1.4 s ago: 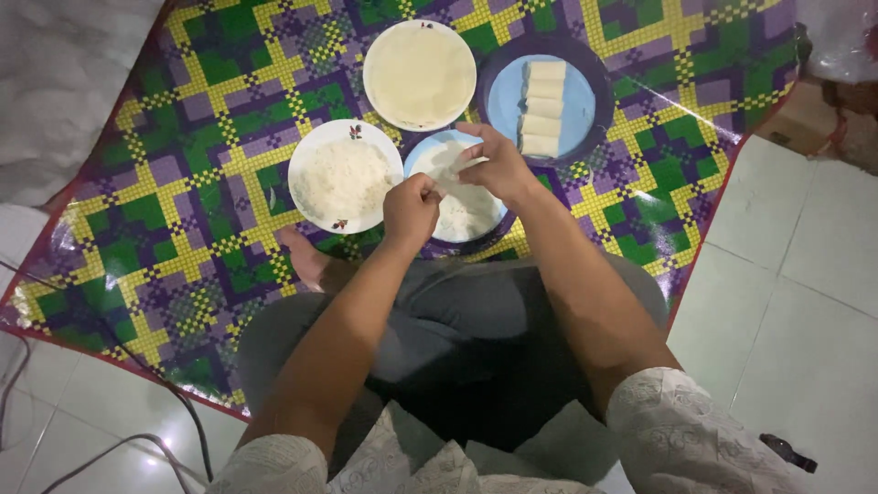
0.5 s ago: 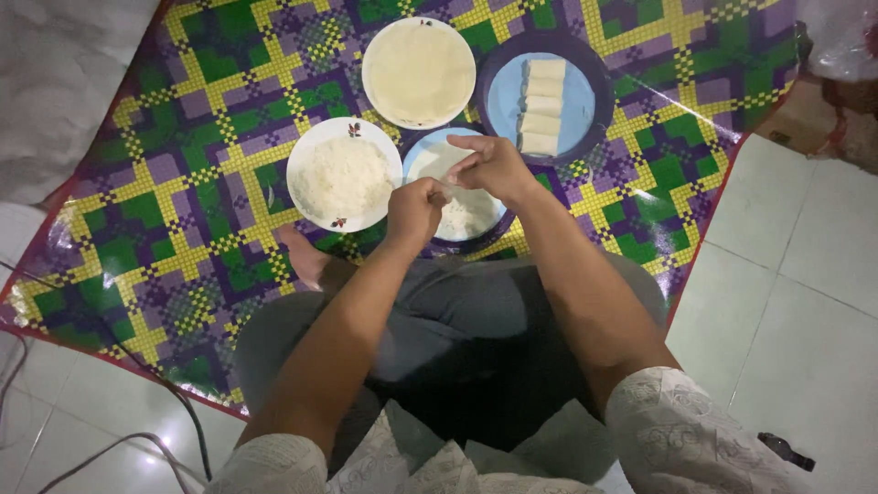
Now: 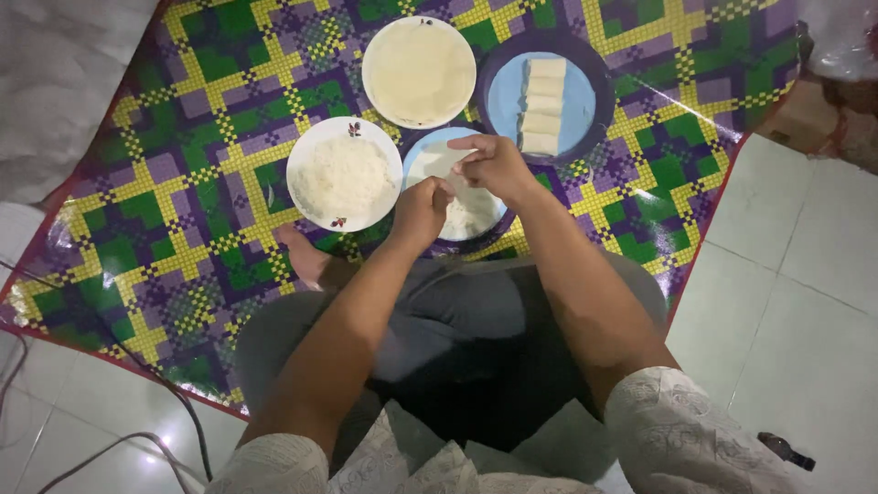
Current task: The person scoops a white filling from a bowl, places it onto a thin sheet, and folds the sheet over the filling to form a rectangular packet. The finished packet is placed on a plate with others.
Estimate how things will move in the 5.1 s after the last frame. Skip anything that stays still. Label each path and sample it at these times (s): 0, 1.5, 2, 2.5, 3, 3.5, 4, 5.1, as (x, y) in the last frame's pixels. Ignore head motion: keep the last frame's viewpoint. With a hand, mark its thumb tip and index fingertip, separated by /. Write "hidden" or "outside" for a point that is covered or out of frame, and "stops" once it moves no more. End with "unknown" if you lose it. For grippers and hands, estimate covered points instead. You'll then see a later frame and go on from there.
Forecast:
right hand: (457, 169)/(451, 144) (464, 140)/(465, 157) (456, 159)/(453, 163) (457, 166)/(453, 162) (457, 169)/(454, 163) (458, 170)/(454, 167) (459, 167)/(457, 163) (474, 154)/(465, 144)

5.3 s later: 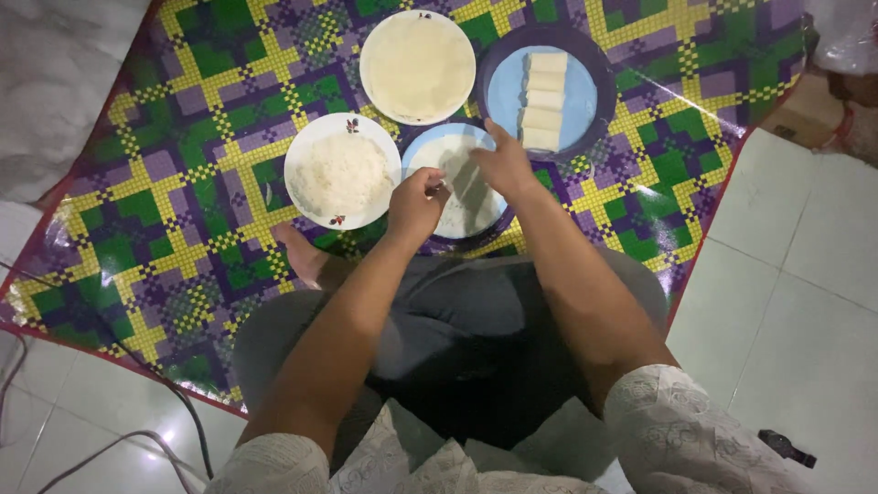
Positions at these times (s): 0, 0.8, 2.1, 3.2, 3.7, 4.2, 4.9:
pinch of white shredded filling: hidden hidden hidden (344, 186) (346, 182) (339, 172) (337, 145)
left hand: (444, 190)/(442, 177) (454, 202)/(451, 183) (345, 192)/(347, 177) (335, 189)/(343, 180) (339, 182)/(343, 175) (334, 171)/(337, 167) (332, 148)/(337, 141)
right hand: (471, 153)/(486, 121) (479, 148)/(495, 130) (429, 192)/(419, 181) (356, 193)/(359, 181) (354, 187)/(357, 182) (351, 176)/(348, 170) (350, 142)/(352, 139)

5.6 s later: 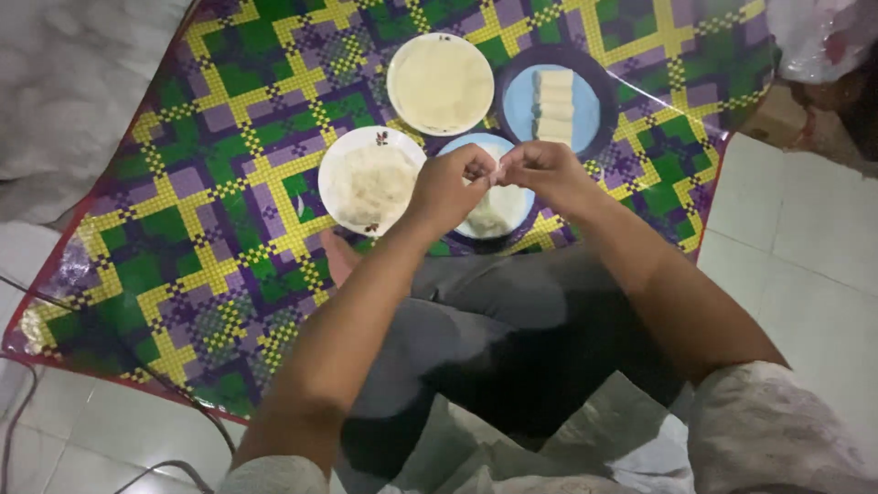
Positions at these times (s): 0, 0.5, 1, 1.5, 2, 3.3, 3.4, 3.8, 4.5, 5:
pinch of white shredded filling: (495, 173) (485, 213) stops
left hand: (491, 180)/(493, 171) (476, 218)/(478, 211) (465, 210)/(472, 206) (467, 214)/(476, 208) (420, 177)/(433, 169) (418, 179)/(411, 170) (426, 180)/(419, 169) (466, 216)/(473, 191) (468, 219)/(471, 195) (488, 214)/(490, 197)
right hand: (497, 174)/(493, 163) (497, 206)/(496, 208) (505, 208)/(497, 206) (504, 214)/(489, 211) (505, 200)/(495, 195) (531, 171)/(530, 157) (531, 170)/(527, 161) (526, 176)/(524, 161) (526, 187)/(528, 166) (517, 181)/(513, 160)

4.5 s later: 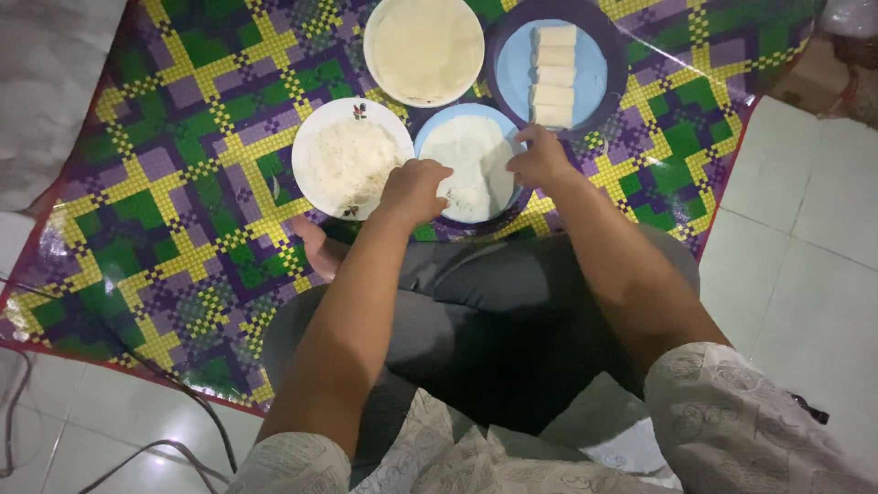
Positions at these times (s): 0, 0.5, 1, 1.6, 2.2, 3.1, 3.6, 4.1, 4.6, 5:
left hand: (447, 200)/(452, 173) (465, 197)/(469, 177) (485, 214)/(494, 189) (477, 203)/(477, 187) (469, 206)/(476, 190) (469, 210)/(469, 195) (466, 217)/(475, 190) (465, 226)/(468, 196) (463, 226)/(472, 188) (463, 223)/(473, 186)
right hand: (511, 164)/(515, 140) (498, 160)/(496, 135) (493, 159)/(493, 137) (501, 159)/(489, 132) (488, 199)/(478, 145) (483, 199)/(475, 148) (484, 186)/(472, 145) (487, 181)/(474, 138) (484, 182)/(475, 138) (486, 173)/(476, 131)

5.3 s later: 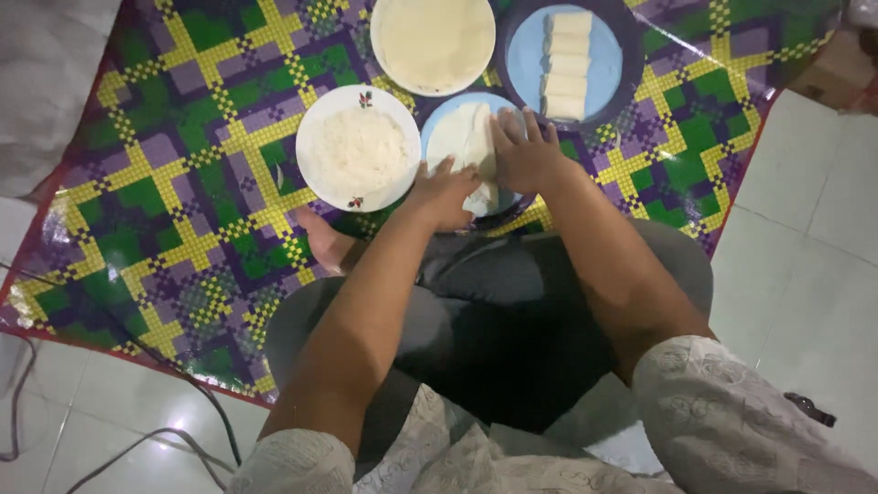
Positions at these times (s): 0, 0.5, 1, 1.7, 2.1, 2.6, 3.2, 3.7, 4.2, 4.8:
left hand: (471, 214)/(482, 178) (470, 215)/(482, 178) (473, 207)/(484, 172) (440, 158)/(430, 139) (444, 161)/(429, 135) (436, 168)/(430, 148) (421, 160)/(434, 145) (430, 154)/(440, 136) (446, 148)/(452, 132) (464, 157)/(467, 130)
right hand: (498, 180)/(492, 123) (503, 186)/(492, 127) (495, 194)/(490, 120) (501, 198)/(500, 126) (493, 191)/(499, 125) (490, 190)/(498, 124) (476, 188)/(482, 124) (469, 190)/(472, 122) stops

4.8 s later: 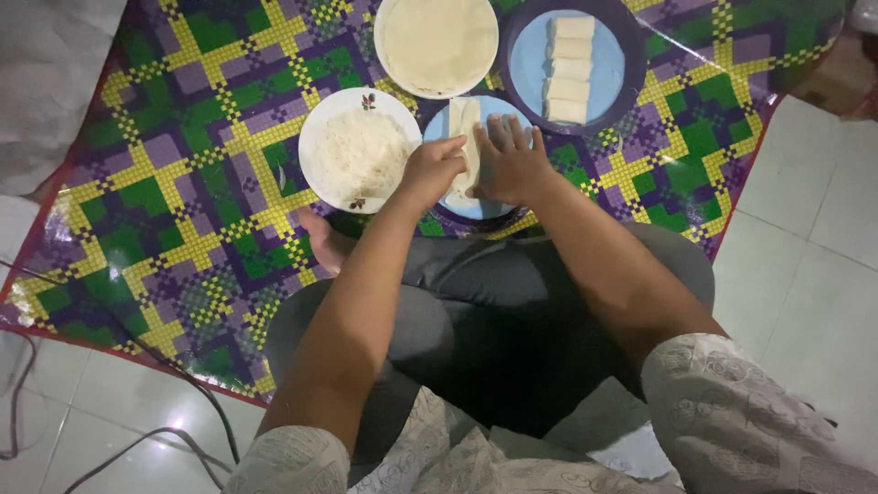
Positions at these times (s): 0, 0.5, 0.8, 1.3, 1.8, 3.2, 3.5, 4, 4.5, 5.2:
left hand: (466, 167)/(469, 140) (469, 168)/(469, 140) (468, 169)/(468, 138) (468, 184)/(470, 138) (466, 184)/(467, 135) (467, 194)/(462, 132) (471, 204)/(455, 132) (470, 194)/(463, 130) (460, 190)/(466, 172) (452, 208)/(462, 194)
right hand: (469, 195)/(477, 128) (466, 196)/(482, 126) (467, 195)/(482, 128) (466, 194)/(480, 126) (466, 193)/(480, 126) (465, 200)/(472, 132) (467, 195)/(466, 140) (458, 191)/(466, 137) (469, 178)/(463, 135) (466, 184)/(453, 143)

